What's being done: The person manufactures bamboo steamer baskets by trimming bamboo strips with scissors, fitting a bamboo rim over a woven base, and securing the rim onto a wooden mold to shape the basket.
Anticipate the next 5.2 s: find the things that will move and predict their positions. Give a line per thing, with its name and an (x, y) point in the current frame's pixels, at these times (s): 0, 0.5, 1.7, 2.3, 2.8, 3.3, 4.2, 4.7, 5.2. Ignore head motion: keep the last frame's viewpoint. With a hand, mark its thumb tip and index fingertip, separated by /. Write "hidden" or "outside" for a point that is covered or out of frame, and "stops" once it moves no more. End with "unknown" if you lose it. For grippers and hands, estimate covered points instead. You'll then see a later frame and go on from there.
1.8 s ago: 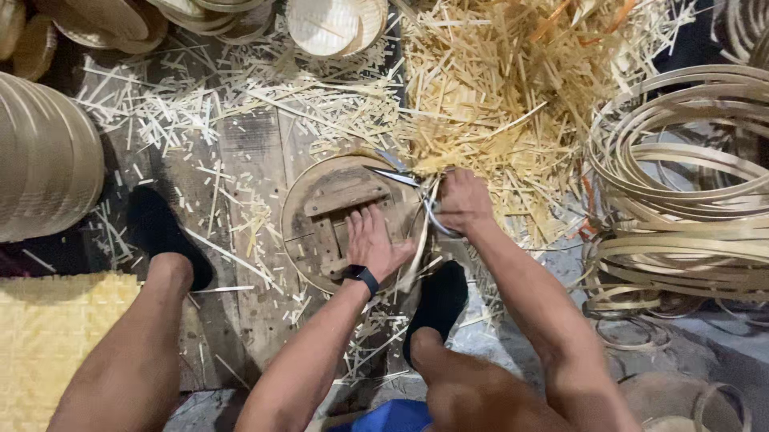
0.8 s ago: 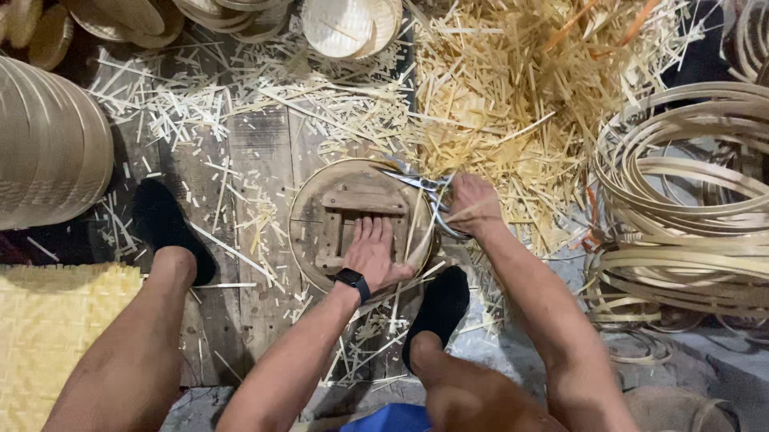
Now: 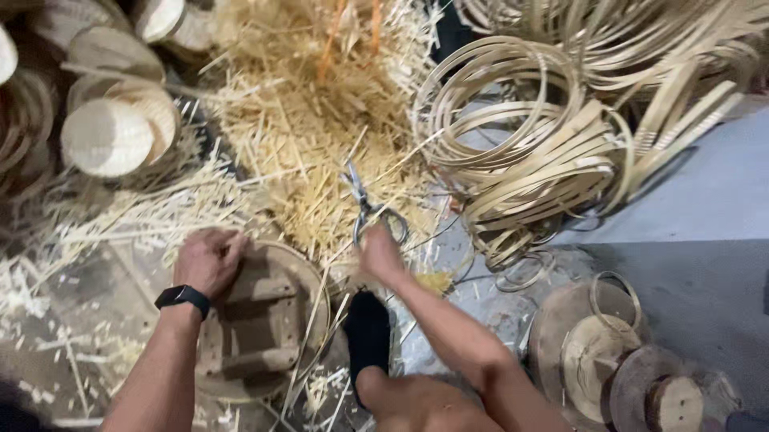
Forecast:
round wooden mold: (252, 322) (252, 322) (256, 299) (245, 299) (190, 329) (279, 303) (216, 316) stops
round woven bamboo basket: (255, 322) (260, 315) (257, 301) (249, 296) (172, 310) (105, 321) (178, 279) outside outside
left hand: (246, 239)/(236, 234) (274, 237)/(260, 239) (200, 354)/(200, 362) (263, 360)/(259, 363) (178, 387)/(156, 351) outside (241, 350)/(239, 325) outside outside
right hand: (352, 254)/(363, 237) (319, 276)/(328, 277) (328, 280)/(334, 279) (322, 290)/(331, 289) (221, 314)/(208, 304) (331, 268)/(305, 275) (322, 314)/(323, 321) (331, 300)/(338, 305) (333, 296)/(338, 299)

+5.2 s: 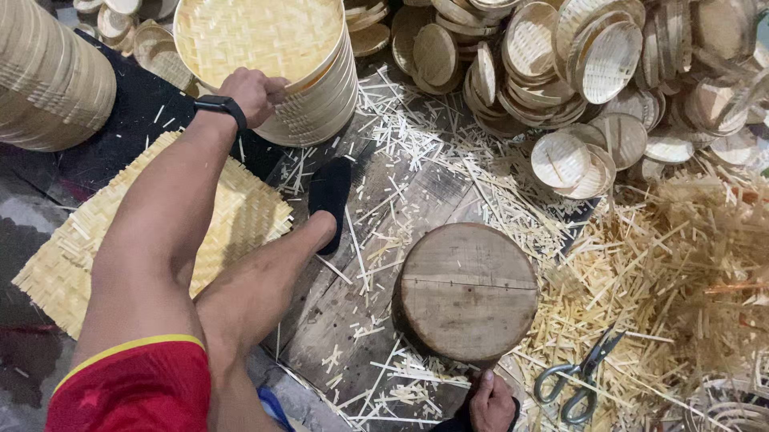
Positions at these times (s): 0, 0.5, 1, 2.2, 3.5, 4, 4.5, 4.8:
round woven bamboo basket: (260, 34) (291, 70) stops
woven bamboo mat: (156, 234) (156, 234) (140, 227) (466, 294) (461, 282) (454, 279) (454, 283) (461, 290)
left hand: (273, 101)/(287, 90) (282, 174)/(275, 119) (159, 217)/(147, 202) (403, 265)/(395, 261) (402, 258)/(381, 251) (399, 254)/(383, 244) (407, 254)/(390, 222) (465, 246)/(424, 191)
right hand: (488, 372)/(480, 376) (492, 374)/(484, 375) (490, 367)/(483, 370) (509, 347)/(524, 348) (462, 335)/(486, 307) outside outside outside

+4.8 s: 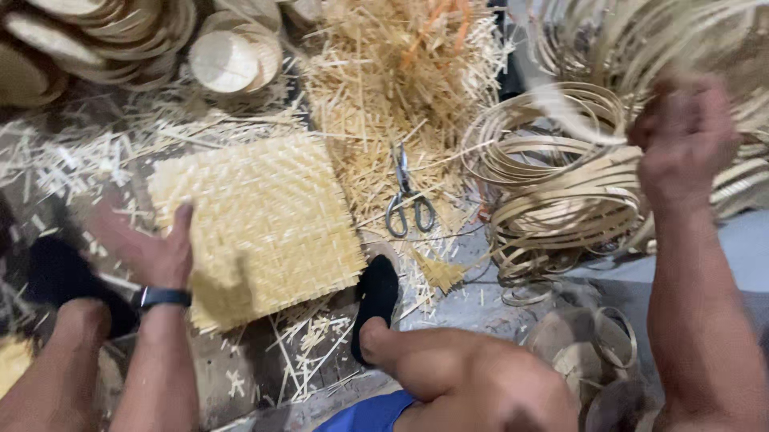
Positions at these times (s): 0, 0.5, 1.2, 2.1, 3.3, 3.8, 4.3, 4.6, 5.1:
bamboo rim hoop: (613, 66) (268, 183) (244, 166) (267, 228) (271, 230) (270, 222) (266, 235) (262, 235) (266, 240)
left hand: (191, 202)/(96, 201) (110, 211)/(143, 229) (123, 242)/(160, 263) (187, 262)/(176, 253) (200, 265)/(193, 262) (238, 169)/(231, 156) (234, 160)/(236, 177) (234, 159)/(234, 180) (209, 174)/(205, 198)
right hand: (667, 106)/(657, 107) (342, 85)/(332, 125) (353, 135)/(339, 157) (329, 210)/(329, 192) (330, 208)/(335, 209) (245, 305)/(228, 265) (242, 159)/(245, 160) (254, 148)/(261, 151) (295, 169)/(303, 180)

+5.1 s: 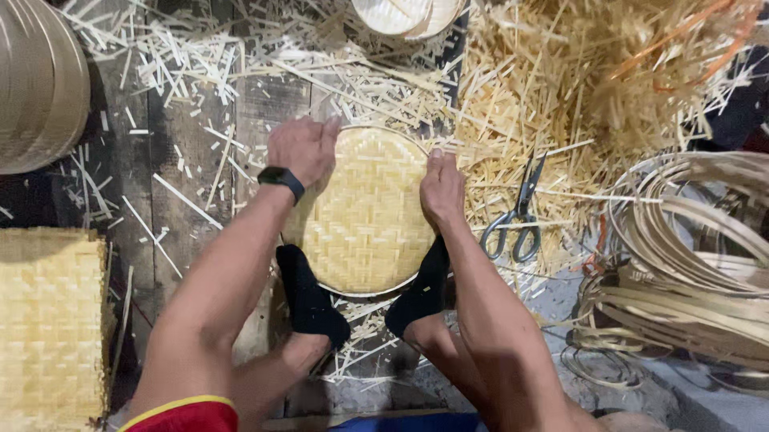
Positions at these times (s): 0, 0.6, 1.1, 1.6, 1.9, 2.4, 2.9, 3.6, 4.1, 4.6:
metal scissors: (519, 214) (519, 214) (519, 214) (519, 214) (519, 214) (523, 234) (459, 217) (469, 223) (492, 228) (471, 215)
round wooden mold: hidden hidden hidden (382, 227) (377, 233) (369, 222) (365, 224) (365, 224) (361, 219) (360, 220)
woven bamboo mat: (367, 210) (369, 165) (363, 198) (382, 220) (377, 233) (369, 224) (365, 224) (365, 227) (361, 222) (360, 220)
bamboo rim hoop: (365, 210) (369, 167) (363, 200) (381, 227) (377, 235) (369, 223) (365, 224) (365, 226) (361, 219) (360, 220)
left hand: (337, 121)/(321, 144) (253, 134)/(254, 147) (258, 170)/(270, 180) (233, 177)/(275, 170) (298, 189)/(275, 177) (427, 241)/(400, 188) (418, 244)/(401, 195) (404, 266)/(414, 215) (405, 261)/(388, 206) (418, 251)/(388, 203)
right hand: (436, 152)/(436, 161) (546, 153)/(555, 164) (459, 210)/(446, 219) (514, 217)/(464, 221) (482, 239)/(486, 229) (504, 261)/(513, 251) (462, 236)/(488, 216) (471, 233)/(489, 221) (486, 237)/(507, 229) (484, 227)/(493, 222)

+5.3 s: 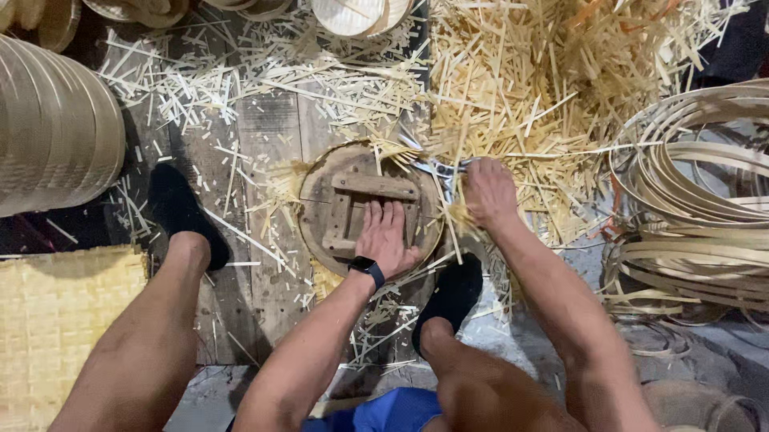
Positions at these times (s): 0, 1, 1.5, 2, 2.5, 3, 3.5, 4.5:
metal scissors: (446, 174) (458, 179) (455, 182) (467, 187) (477, 194) (463, 186) (464, 188) (504, 176)
left hand: (413, 249)/(393, 203) (385, 270)/(400, 222) (410, 236)/(386, 180) (395, 257)/(405, 197) (394, 254)/(393, 197) (416, 247)/(386, 196) (404, 261)/(397, 205) (377, 270)/(395, 225)
right hand: (469, 181)/(479, 175) (465, 187)/(485, 186) (460, 197)/(480, 182) (480, 193)/(489, 188) (480, 209)/(497, 193) (482, 204)/(485, 194) (483, 196)/(493, 191) (499, 188)/(512, 189)

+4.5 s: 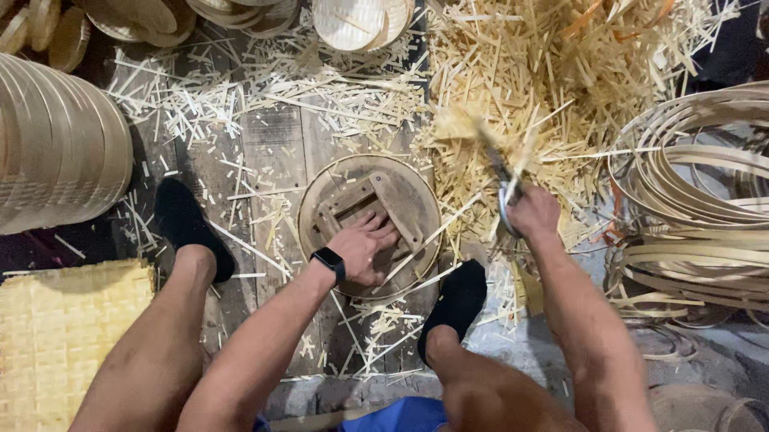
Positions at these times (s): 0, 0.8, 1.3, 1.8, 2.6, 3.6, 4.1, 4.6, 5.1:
metal scissors: (505, 182) (520, 195) stops
round wooden mold: (369, 226) (383, 231) (383, 231) (372, 226) (373, 216) (377, 219) (415, 279) (379, 295) (379, 295)
woven bamboo mat: (369, 226) (382, 232) (378, 232) (371, 226) (375, 214) (366, 178) (307, 165) (350, 201) (350, 167)
bamboo rim hoop: (369, 226) (377, 231) (376, 231) (371, 226) (375, 214) (369, 180) (307, 165) (350, 201) (350, 167)
left hand: (378, 276)/(396, 232) (446, 90)/(430, 96) (424, 171)/(409, 165) (327, 180)/(317, 178) (314, 242)/(317, 245) (353, 253)/(329, 224) (220, 181)/(231, 169) (265, 164)/(273, 173) (406, 253)/(407, 221)
right hand: (499, 194)/(512, 196) (446, 239)/(447, 235) (445, 237)/(452, 237) (439, 216)/(454, 212) (444, 233)/(443, 231) (394, 196)/(388, 190) (470, 236)/(435, 220) (459, 264)/(443, 262) (452, 260)/(441, 264)

